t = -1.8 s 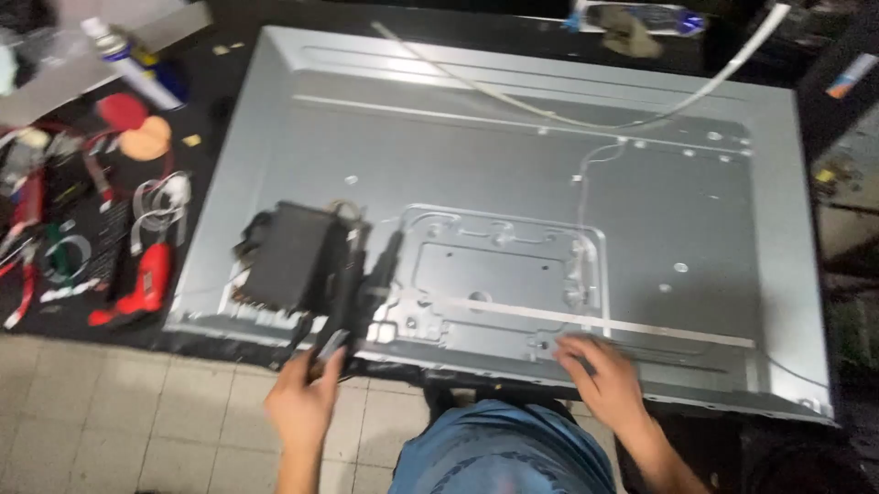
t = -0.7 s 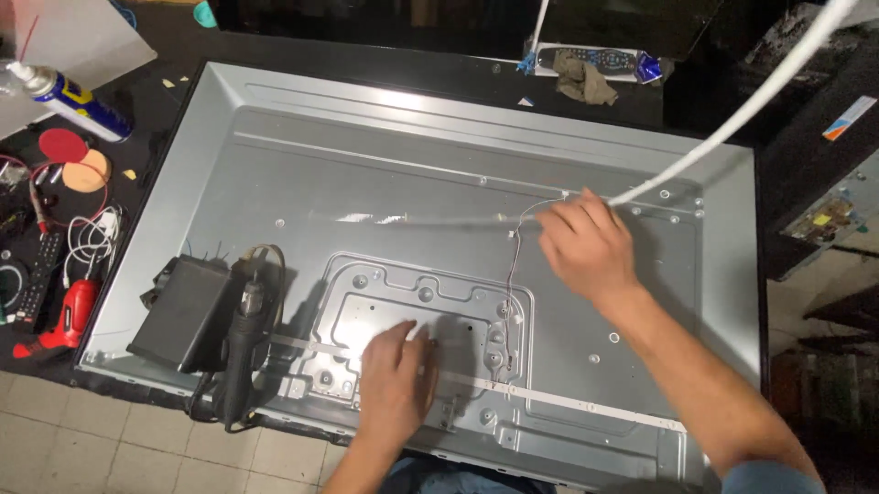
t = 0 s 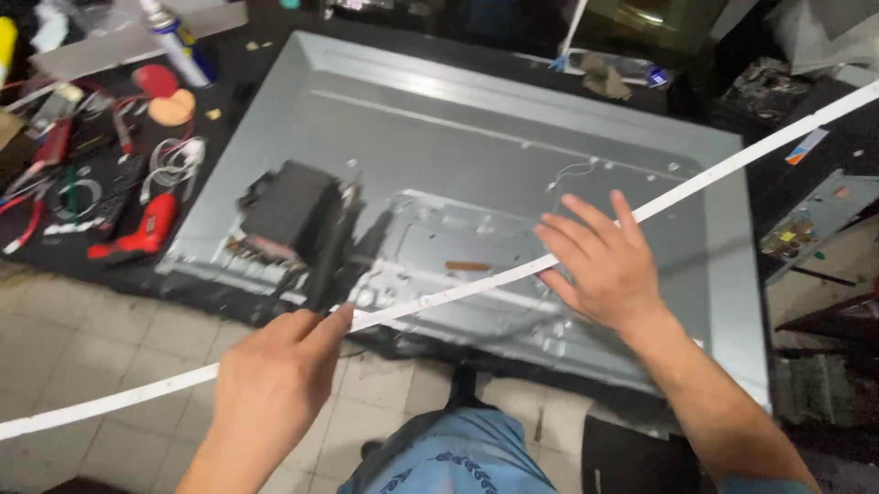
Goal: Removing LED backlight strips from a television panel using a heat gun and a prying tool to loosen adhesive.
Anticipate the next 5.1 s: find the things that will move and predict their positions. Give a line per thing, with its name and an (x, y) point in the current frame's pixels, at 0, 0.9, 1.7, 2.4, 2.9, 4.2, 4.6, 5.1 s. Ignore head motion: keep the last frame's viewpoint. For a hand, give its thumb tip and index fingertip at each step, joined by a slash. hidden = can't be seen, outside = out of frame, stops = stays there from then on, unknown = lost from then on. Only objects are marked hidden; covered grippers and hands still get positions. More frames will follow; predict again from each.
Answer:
long white LED backlight strip: (453, 294) outside outside outside outside outside outside outside
left hand: (322, 339)/(345, 313) outside outside outside outside outside/(185, 471) (175, 489)/(189, 466) outside/(147, 465)
right hand: (538, 263)/(539, 230) outside (127, 486)/(124, 478) outside/(128, 476) (147, 482)/(149, 455) (162, 484)/(169, 465) (181, 468)/(195, 448) (199, 482)/(180, 424)

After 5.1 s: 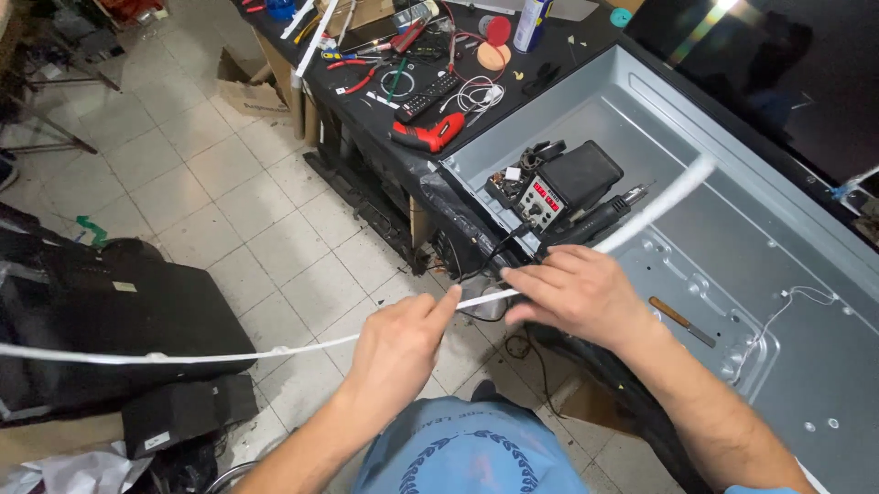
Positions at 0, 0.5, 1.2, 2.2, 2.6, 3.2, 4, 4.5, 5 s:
long white LED backlight strip: (350, 338) (349, 382) (323, 355) (332, 365) (318, 368) (319, 370) (348, 364) (366, 354) (603, 303)
left hand: (425, 322)/(454, 288) (481, 320)/(497, 295) (497, 329)/(487, 295) (492, 320)/(510, 298) (491, 320)/(503, 305) (488, 327)/(496, 303) (493, 324)/(499, 311) (495, 330)/(507, 316) (585, 320)/(590, 287)
right hand: (503, 323)/(510, 276) (508, 298)/(514, 289) (526, 299)/(535, 287) (542, 301)/(549, 291) (540, 314)/(554, 272) (552, 328)/(567, 265) (608, 289)/(623, 262) (645, 295)/(651, 269) (625, 304)/(639, 275)

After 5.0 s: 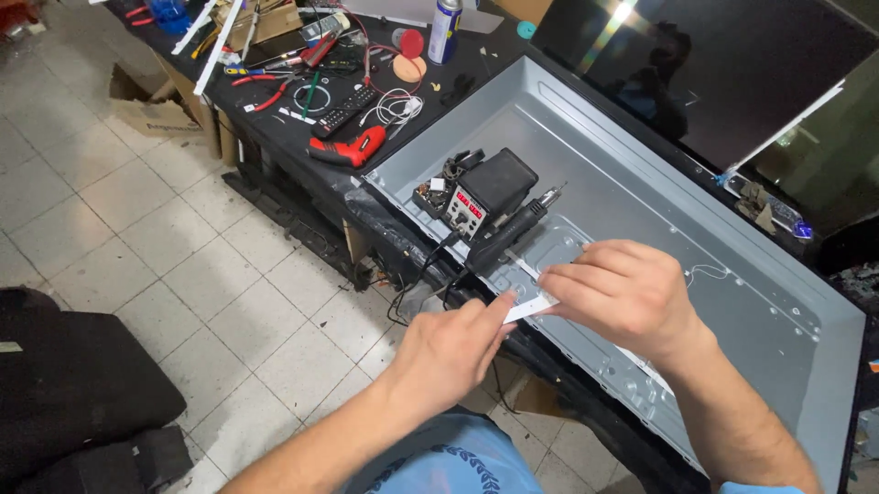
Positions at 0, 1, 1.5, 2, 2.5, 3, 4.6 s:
long white LED backlight strip: (522, 310) (545, 326) (292, 440) (558, 319) (609, 302) (626, 303) (468, 287)
left hand: (509, 328)/(510, 294) (487, 344)/(503, 337) (474, 342)/(520, 304) (533, 339)/(543, 309) (580, 319)/(599, 298) (604, 319)/(619, 303) (448, 292)/(451, 289)
right hand: (539, 310)/(549, 280) (542, 345)/(545, 269) (538, 331)/(552, 302) (592, 305)/(588, 292) (637, 290)/(633, 280) (662, 293)/(648, 290) (539, 282)/(513, 225)

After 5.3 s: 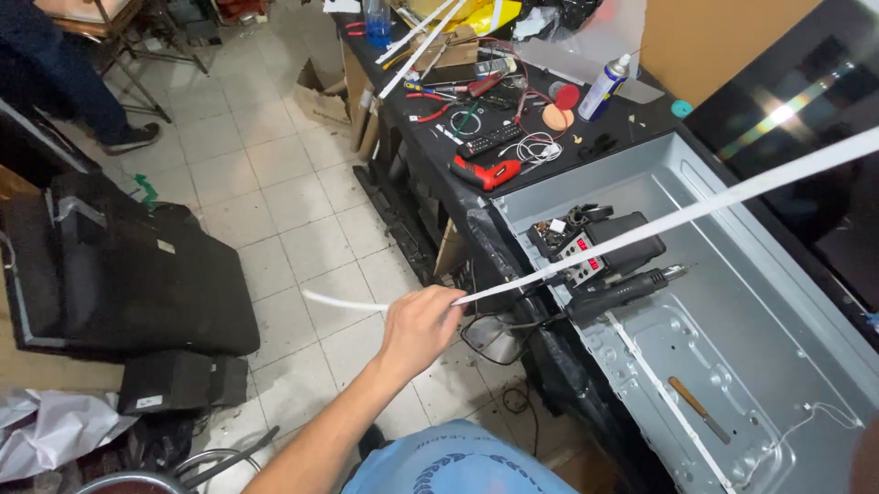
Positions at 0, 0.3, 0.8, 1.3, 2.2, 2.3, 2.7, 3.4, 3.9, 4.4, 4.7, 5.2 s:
long white LED backlight strip: (549, 272) (543, 265) (547, 258) (425, 247) (263, 191) (261, 173) (243, 115) (252, 142) (252, 131) (303, 148) (240, 101) (254, 88)
left hand: (458, 304)/(466, 296) (429, 282)/(435, 272) (424, 264)/(440, 250) (319, 279)/(318, 279) (165, 278)/(180, 267) (168, 269)/(183, 254) outside outside outside (12, 274)/outside outside (42, 248)/(30, 241)

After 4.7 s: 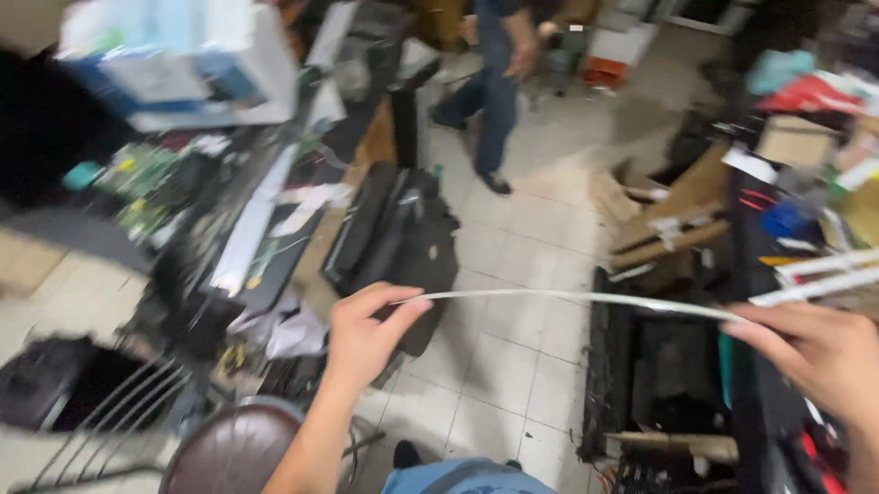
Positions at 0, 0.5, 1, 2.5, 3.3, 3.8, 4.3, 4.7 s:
long white LED backlight strip: (700, 312) (747, 329) (735, 344) (743, 386) (728, 461) outside outside outside
left hand: (426, 305)/(423, 301) (445, 309)/(441, 296) (615, 345)/(616, 323) (562, 345)/(577, 330) (527, 354)/(534, 350) outside outside outside
right hand: (737, 333)/(735, 318) (744, 345)/(749, 329) (703, 343)/(711, 326) (675, 375)/(695, 367) (688, 447)/(708, 440) outside outside outside

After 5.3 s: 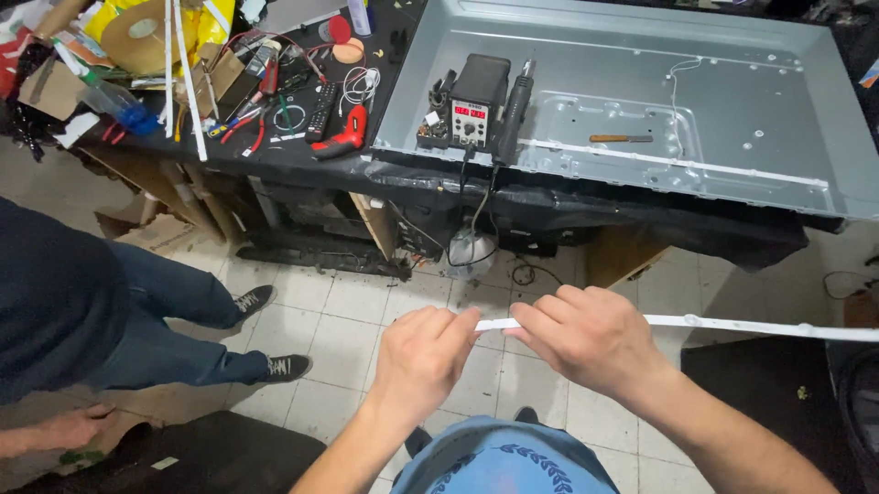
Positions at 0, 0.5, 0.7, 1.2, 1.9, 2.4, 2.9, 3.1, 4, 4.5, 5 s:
long white LED backlight strip: (700, 322) (699, 289) (717, 303) (686, 310) (687, 314) (686, 323) (682, 317) (594, 311) (586, 300) (552, 304) (533, 316)
left hand: (476, 324)/(473, 319) (498, 375)/(476, 313) (452, 335)/(457, 312) (447, 341)/(440, 326) (463, 362)/(446, 366) (455, 370)/(453, 357) (426, 363)/(441, 346) (356, 351)/(379, 337) (428, 339)/(456, 314) (457, 332)/(472, 319) (465, 327)/(486, 314)
right hand: (510, 329)/(531, 320) (513, 353)/(520, 306) (522, 342)/(532, 301) (516, 340)/(529, 302) (466, 361)/(509, 347) (478, 362)/(523, 355) (500, 394)/(501, 319) (569, 322)/(563, 300) (541, 317)/(535, 292) (539, 312)/(535, 297) (531, 328)/(538, 306)

